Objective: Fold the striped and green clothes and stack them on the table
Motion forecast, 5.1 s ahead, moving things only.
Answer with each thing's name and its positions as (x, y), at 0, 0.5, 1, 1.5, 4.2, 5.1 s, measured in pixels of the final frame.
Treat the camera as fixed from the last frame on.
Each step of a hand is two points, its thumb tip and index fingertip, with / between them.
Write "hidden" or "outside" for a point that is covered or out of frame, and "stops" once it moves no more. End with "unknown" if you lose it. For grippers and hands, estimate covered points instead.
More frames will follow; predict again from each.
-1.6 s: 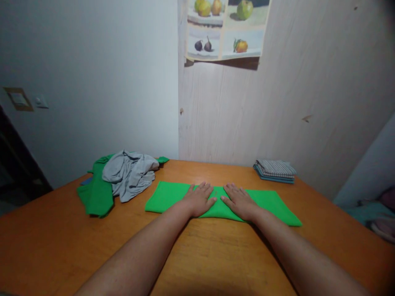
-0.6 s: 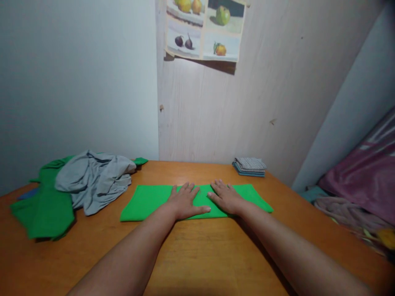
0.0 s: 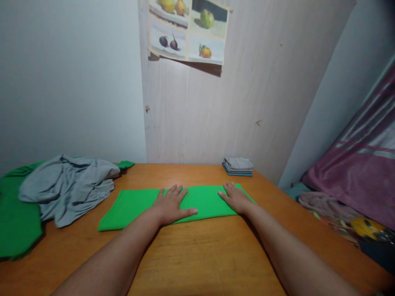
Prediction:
right hand: (218, 193)/(224, 185) (227, 190)/(234, 184) (212, 197)/(218, 186) (205, 205)/(209, 191) stops

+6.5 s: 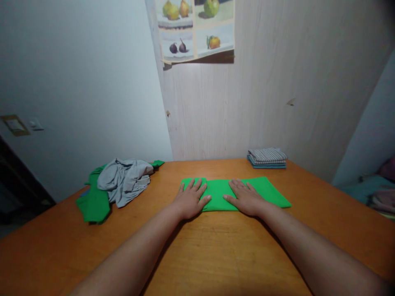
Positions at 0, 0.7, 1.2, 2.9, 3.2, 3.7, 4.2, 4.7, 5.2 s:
bright green folded garment: (228, 194) (228, 194) (228, 194) hidden (213, 195) (212, 195) stops
right hand: (224, 197)/(229, 183) (223, 193)/(229, 182) (215, 192)/(220, 182) unknown

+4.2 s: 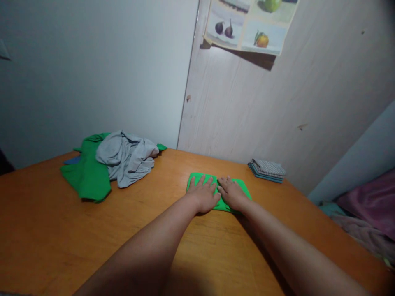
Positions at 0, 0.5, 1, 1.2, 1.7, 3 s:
left hand: (222, 194)/(217, 184) (219, 199)/(217, 187) (224, 201)/(217, 187) (223, 201)/(217, 187) (223, 202)/(217, 183) (225, 198)/(218, 186)

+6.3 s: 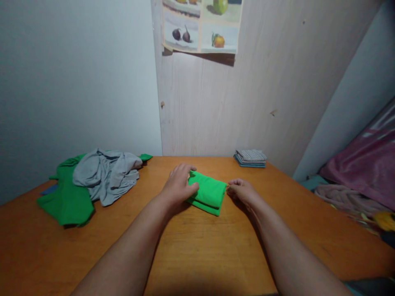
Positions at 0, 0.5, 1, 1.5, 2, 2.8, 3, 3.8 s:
left hand: (195, 184)/(197, 173) (209, 194)/(215, 188) (209, 189)/(214, 185) (208, 198)/(217, 191) (205, 207)/(214, 197) (182, 180)/(183, 181) (187, 193)/(183, 192) (184, 185)/(184, 180)
right hand: (228, 190)/(229, 186) (228, 191)/(227, 186) (220, 191)/(217, 186) (222, 190)/(219, 187) (223, 187)/(221, 188) (208, 198)/(209, 177) (210, 211)/(207, 184) (216, 190)/(212, 181)

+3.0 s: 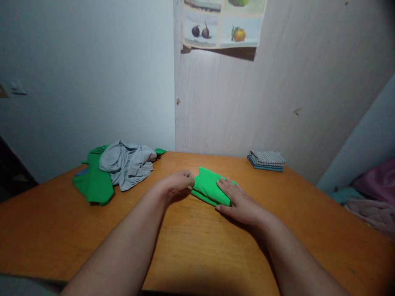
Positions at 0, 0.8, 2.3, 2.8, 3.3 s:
left hand: (196, 187)/(192, 186) (194, 180)/(194, 175) (220, 186)/(218, 173) (226, 218)/(222, 186) (224, 216)/(221, 186)
right hand: (217, 208)/(217, 182) (226, 188)/(222, 179) unknown

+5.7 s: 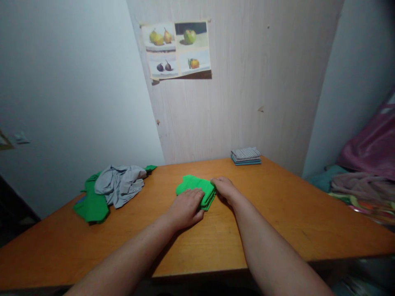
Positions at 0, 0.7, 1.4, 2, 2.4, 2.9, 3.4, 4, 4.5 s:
bright green folded garment: (196, 192) (191, 192) (180, 196) (175, 195) (173, 198) (173, 194) (173, 192) (171, 184) (170, 183)
left hand: (202, 212)/(207, 197) (184, 178)/(188, 175) (181, 181)/(183, 177) (180, 187)/(183, 179) (176, 183)/(180, 179) (173, 176)/(177, 175) (170, 175)/(175, 174) (161, 176)/(165, 176) (165, 177)/(167, 177)
right hand: (210, 180)/(214, 188) (205, 179)/(200, 173) (199, 186)/(198, 170) (198, 195)/(198, 187) (198, 191)/(206, 189) (190, 188)/(190, 178) (190, 189)/(186, 187) (195, 184)/(193, 184) (193, 185)/(191, 183)

